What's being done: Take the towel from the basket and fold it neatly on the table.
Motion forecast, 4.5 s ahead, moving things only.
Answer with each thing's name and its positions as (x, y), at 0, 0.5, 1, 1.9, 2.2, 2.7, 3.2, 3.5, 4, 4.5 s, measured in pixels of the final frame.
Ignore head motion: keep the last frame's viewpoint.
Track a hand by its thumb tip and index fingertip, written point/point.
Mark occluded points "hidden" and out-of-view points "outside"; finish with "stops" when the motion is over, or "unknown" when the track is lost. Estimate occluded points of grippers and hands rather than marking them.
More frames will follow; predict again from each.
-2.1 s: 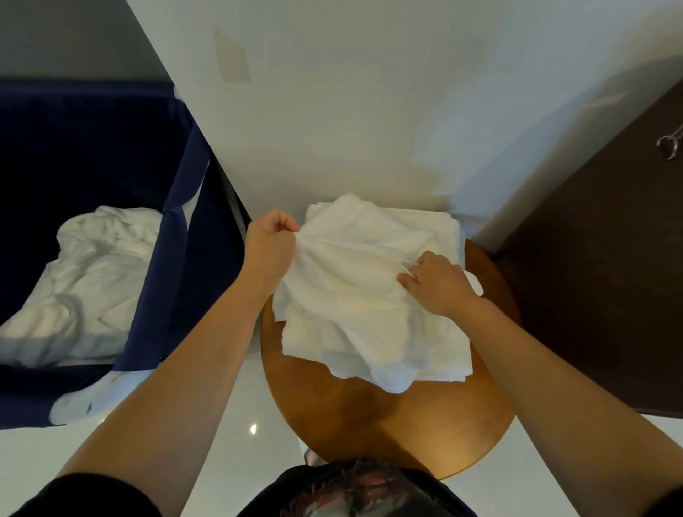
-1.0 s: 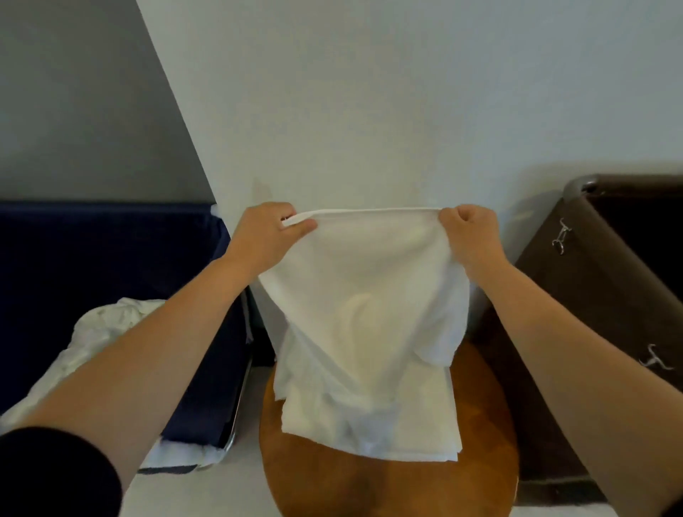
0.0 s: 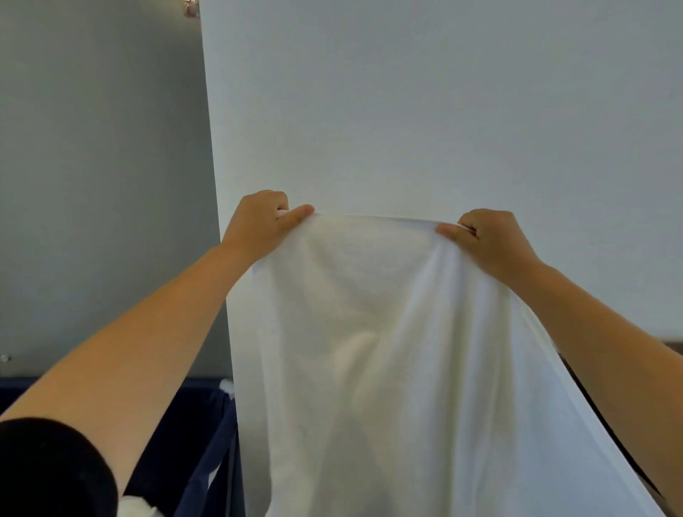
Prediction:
white towel: (406, 378) (395, 413) (375, 483) outside outside (364, 516) outside outside (373, 509) outside
left hand: (307, 202)/(275, 221) (350, 272)/(351, 248) (394, 380)/(360, 382) (377, 416)/(351, 403) (368, 415)/(351, 408) (307, 385)/(280, 384) (384, 443)/(360, 446) (381, 408)/(359, 410) (341, 372)/(333, 376) outside/(355, 500)
right hand: (439, 223)/(479, 239) (394, 275)/(426, 286) (380, 373)/(397, 391) (413, 432)/(409, 437) (394, 439)/(398, 457) (420, 400)/(409, 408) (371, 420)/(369, 417) (410, 435)/(404, 435) (441, 409)/(458, 434) outside/(371, 516)

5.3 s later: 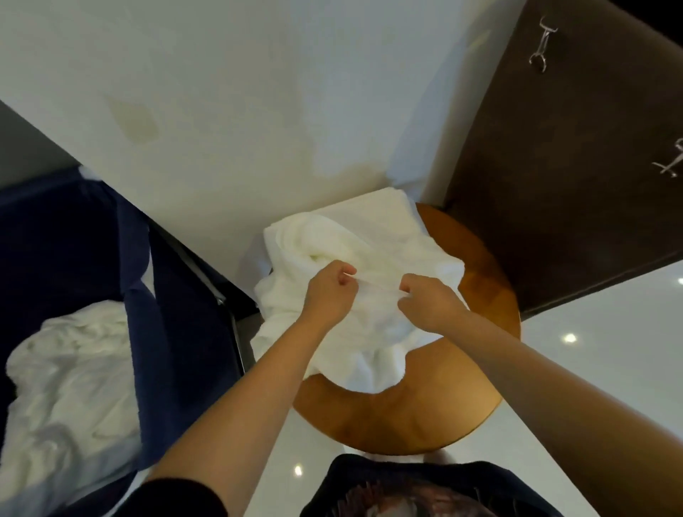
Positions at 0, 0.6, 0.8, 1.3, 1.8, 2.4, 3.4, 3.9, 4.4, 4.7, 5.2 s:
white towel: (352, 314) (353, 302) (353, 302) (356, 306) (362, 283) (314, 60) outside outside outside outside outside
left hand: (347, 279)/(352, 269) (309, 237)/(285, 222) (305, 235)/(288, 233) (291, 256)/(289, 249) (235, 166)/(246, 174) unknown
right hand: (401, 294)/(400, 296) (423, 313)/(415, 309) (428, 312)/(420, 306) (449, 304)/(445, 298) (481, 200)/(468, 191) unknown

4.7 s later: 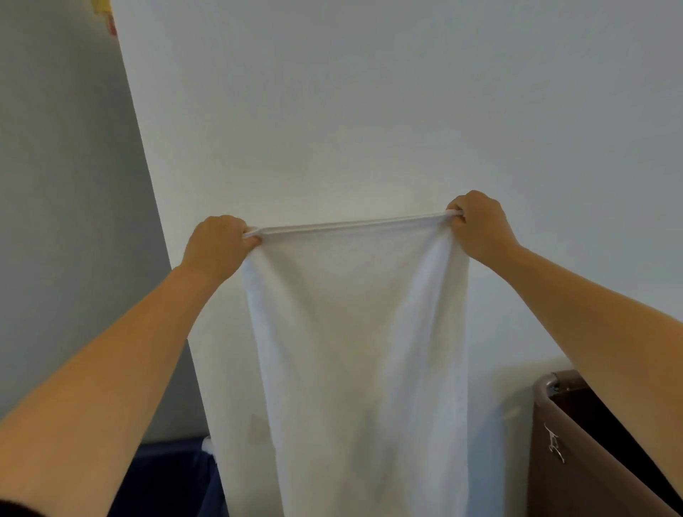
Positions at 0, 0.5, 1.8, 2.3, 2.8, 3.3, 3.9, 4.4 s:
white towel: (365, 378) (396, 469) outside outside outside outside outside outside
left hand: (258, 232)/(235, 249) (261, 323)/(228, 347) outside (306, 497)/(298, 506) outside outside outside outside
right hand: (464, 212)/(451, 215) (521, 311)/(503, 313) outside (459, 495)/(455, 497) outside outside outside outside

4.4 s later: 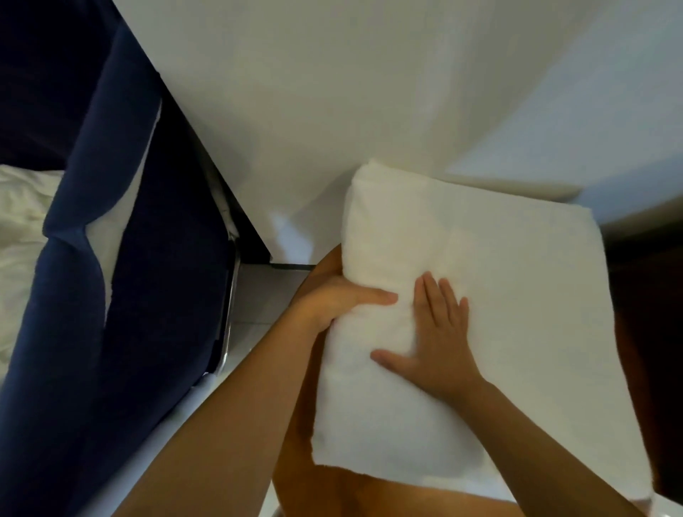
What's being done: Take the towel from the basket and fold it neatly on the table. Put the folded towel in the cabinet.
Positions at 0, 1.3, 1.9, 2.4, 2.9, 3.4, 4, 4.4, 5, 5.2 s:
white towel: (480, 336) (483, 348) (474, 349) (476, 352) (517, 454) outside hidden hidden outside outside
stack of folded white towels: (480, 346) (547, 373) (546, 372) (541, 384) outside hidden hidden hidden hidden hidden
left hand: (407, 298)/(373, 248) (461, 330)/(378, 281) (434, 333)/(368, 288) (451, 324)/(388, 289) (495, 407)/(428, 346) unknown
right hand: (371, 347)/(417, 277) (511, 323)/(536, 277) (547, 323)/(559, 319) (552, 336)/(548, 323) (631, 456)/(657, 411) unknown

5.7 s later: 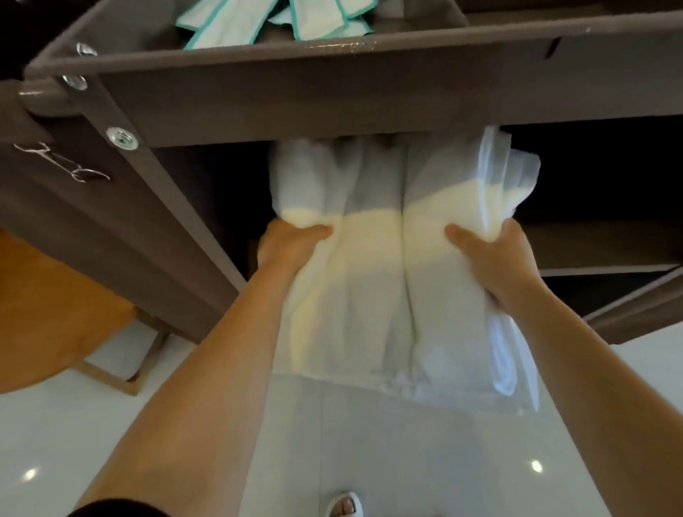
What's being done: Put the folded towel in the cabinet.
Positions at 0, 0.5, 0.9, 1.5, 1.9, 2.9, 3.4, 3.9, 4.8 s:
white towel: (395, 261) (389, 249) (401, 241) (418, 249) (409, 235) (372, 209) (361, 197) (359, 205) (355, 195)
stack of folded white towels: (400, 267) (393, 256) (400, 248) (415, 257) (406, 245) (370, 223) (360, 211) (359, 214) (361, 222)
left hand: (337, 223)/(301, 222) (452, 224)/(422, 193) (481, 239)/(433, 192) (498, 246)/(454, 198) (454, 320)/(456, 259) (352, 291)/(360, 216) (327, 275)/(329, 219) (327, 238)/(293, 186) (282, 298)/(274, 246)
right hand: (448, 221)/(477, 227) (465, 184)/(477, 192) (507, 241)/(517, 241) (501, 268)/(498, 276) (497, 218)/(493, 243) (457, 227)/(475, 222) (419, 222)/(397, 175) (383, 277)/(406, 219) (351, 296)/(342, 244)

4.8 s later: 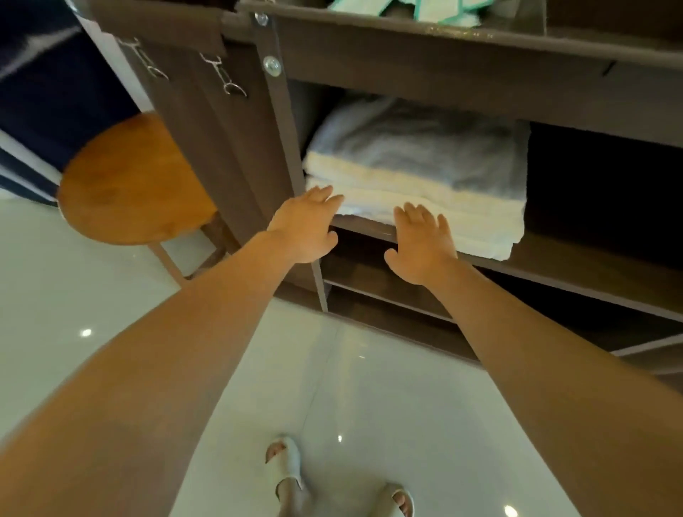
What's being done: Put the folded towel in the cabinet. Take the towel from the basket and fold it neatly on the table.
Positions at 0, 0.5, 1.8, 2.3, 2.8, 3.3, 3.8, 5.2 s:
white towel: hidden hidden hidden hidden (42, 142) (42, 142) (42, 142) outside
left hand: (335, 224)/(342, 184) (108, 205)/(100, 148) outside outside outside outside outside outside
right hand: (388, 242)/(394, 200) (118, 198)/(137, 144) outside outside outside outside outside outside

